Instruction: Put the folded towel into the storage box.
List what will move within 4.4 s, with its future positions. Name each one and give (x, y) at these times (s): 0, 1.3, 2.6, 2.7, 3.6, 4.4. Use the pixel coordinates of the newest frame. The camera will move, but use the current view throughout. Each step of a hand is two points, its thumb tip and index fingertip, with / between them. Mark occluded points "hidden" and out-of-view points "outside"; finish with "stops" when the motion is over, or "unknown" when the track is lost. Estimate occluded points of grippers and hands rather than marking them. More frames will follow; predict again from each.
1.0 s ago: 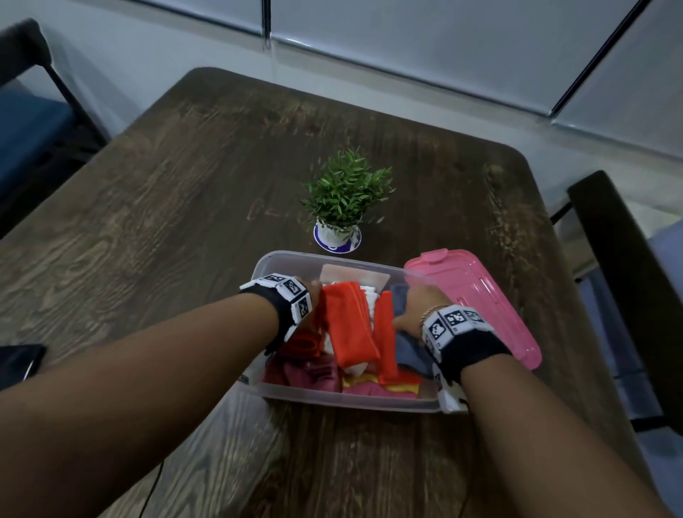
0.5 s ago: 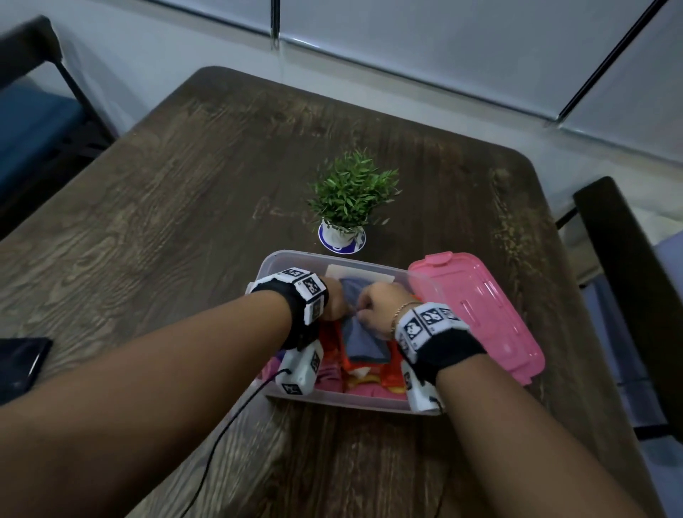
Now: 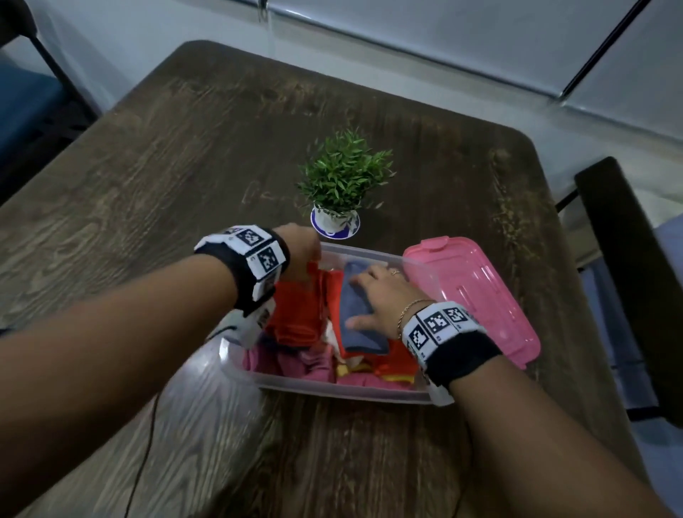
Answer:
pink box lid: (475, 299) (475, 299) (475, 299) (488, 311) (388, 225) (344, 335)
clear plastic storage box: (336, 331) (336, 331) (336, 331) (336, 331) (336, 331) (335, 354)
gray-blue folded towel: (362, 310) (366, 318) (351, 300) (351, 300) (351, 300) hidden
red-orange folded towel: (298, 308) (289, 281) (289, 281) (289, 281) (289, 281) hidden
orange folded towel: (397, 358) (396, 326) (393, 328) (393, 328) (393, 328) hidden
left hand: (315, 289)/(313, 272) (357, 356)/(362, 284) (380, 382)/(397, 310) (389, 369)/(398, 310) (263, 131)/(256, 149) (249, 291)/(233, 301)
right hand: (350, 323)/(354, 283) (402, 359)/(402, 324) (446, 367)/(450, 353) (456, 355)/(461, 347) (597, 197)/(590, 173) (438, 342)/(446, 315)

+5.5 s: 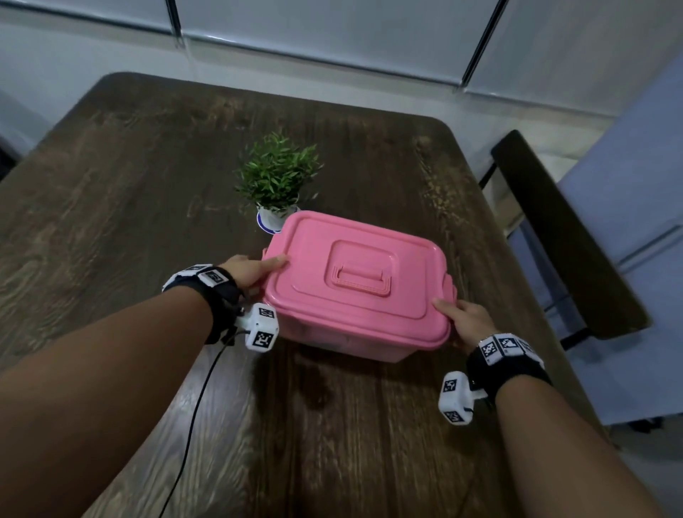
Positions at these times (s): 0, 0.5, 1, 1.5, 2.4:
pink box lid: (359, 276) (364, 271) (370, 273) (398, 238) (389, 188)
clear plastic storage box: (352, 324) (357, 321) (365, 321) (389, 288) (381, 242)
left hand: (296, 257)/(266, 270) (285, 253)/(279, 257) (301, 273)/(282, 259) (364, 278)/(356, 234) (358, 218)/(350, 186)
right hand: (426, 302)/(433, 306) (436, 297)/(438, 295) (412, 284)/(426, 256) (391, 289)/(406, 245) (383, 219)/(394, 195)

